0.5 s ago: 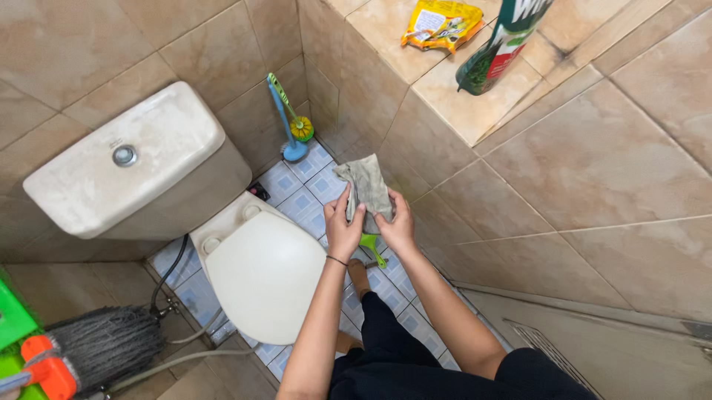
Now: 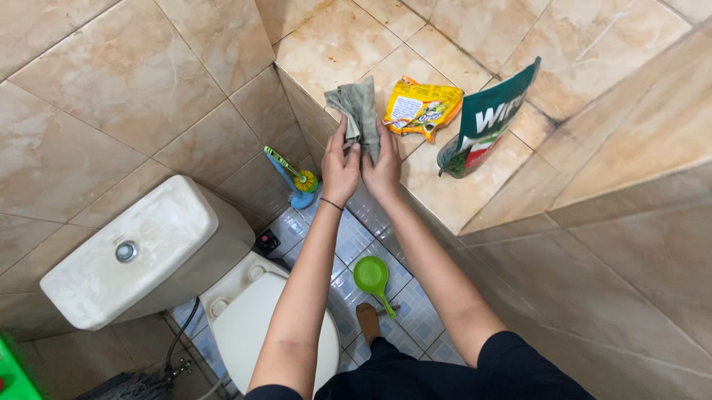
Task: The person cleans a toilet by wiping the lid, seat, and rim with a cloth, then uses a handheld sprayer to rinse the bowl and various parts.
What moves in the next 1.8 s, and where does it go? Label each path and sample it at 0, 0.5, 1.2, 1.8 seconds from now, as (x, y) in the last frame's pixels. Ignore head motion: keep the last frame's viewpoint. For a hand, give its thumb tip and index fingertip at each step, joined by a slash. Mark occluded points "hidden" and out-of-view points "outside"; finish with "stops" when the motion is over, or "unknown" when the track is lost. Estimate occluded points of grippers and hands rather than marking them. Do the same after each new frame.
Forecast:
gray cleaning cloth: (356, 111) (353, 89) (329, 127) (329, 127)
left hand: (358, 146)/(344, 116) (353, 121)/(335, 102) outside/(296, 394) outside
right hand: (367, 151)/(381, 120) (351, 126)/(358, 100) (324, 387)/(324, 391) outside

